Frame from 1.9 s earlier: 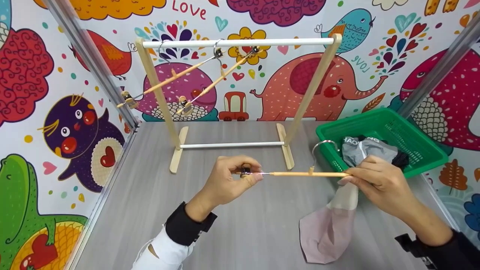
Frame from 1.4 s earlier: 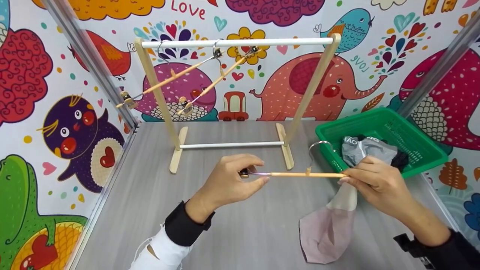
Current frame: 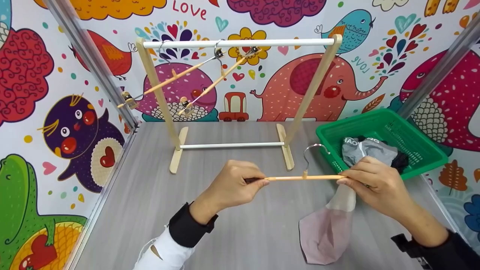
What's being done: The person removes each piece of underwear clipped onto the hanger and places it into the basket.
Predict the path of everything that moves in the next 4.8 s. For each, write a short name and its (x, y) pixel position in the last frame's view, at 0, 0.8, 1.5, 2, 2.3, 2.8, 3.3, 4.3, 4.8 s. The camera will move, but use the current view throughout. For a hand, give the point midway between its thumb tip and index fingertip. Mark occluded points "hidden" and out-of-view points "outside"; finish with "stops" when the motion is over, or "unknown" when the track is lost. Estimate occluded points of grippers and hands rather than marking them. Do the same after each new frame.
wooden clip hanger: (305, 178) (296, 177) (294, 178) (294, 177) (294, 176) (292, 174) (290, 165) (275, 148) (270, 140)
left hand: (268, 187) (260, 188) (258, 190) (258, 189) (258, 188) (256, 187) (255, 183) (246, 171) (243, 166)
right hand: (340, 184) (349, 173) (348, 172) (347, 172) (348, 171) (348, 167) (355, 166) (341, 197) (330, 211)

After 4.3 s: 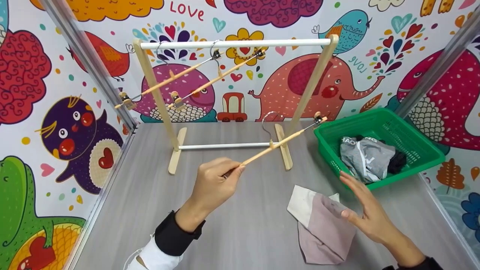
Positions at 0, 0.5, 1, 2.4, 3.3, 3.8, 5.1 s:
wooden clip hanger: (272, 148) (268, 140) (266, 138) (262, 122) (265, 93) (270, 76) (266, 76)
pink underwear with cream waistband: (323, 224) (323, 224) (323, 224) (316, 222) (321, 217) (321, 216) (331, 198)
left hand: (244, 171) (241, 166) (241, 163) (241, 148) (249, 117) (255, 100) (252, 107)
right hand: (339, 197) (328, 210) (320, 223) (320, 226) (326, 217) (326, 217) (338, 199)

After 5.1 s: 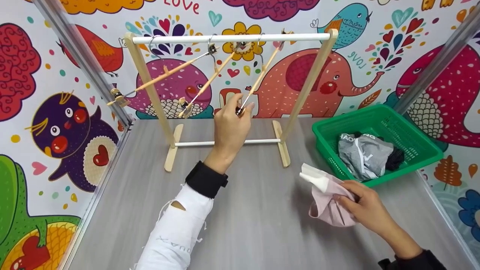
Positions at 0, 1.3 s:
pink underwear with cream waistband: (329, 197) (363, 129)
left hand: (249, 104) (244, 116)
right hand: (336, 196) (374, 128)

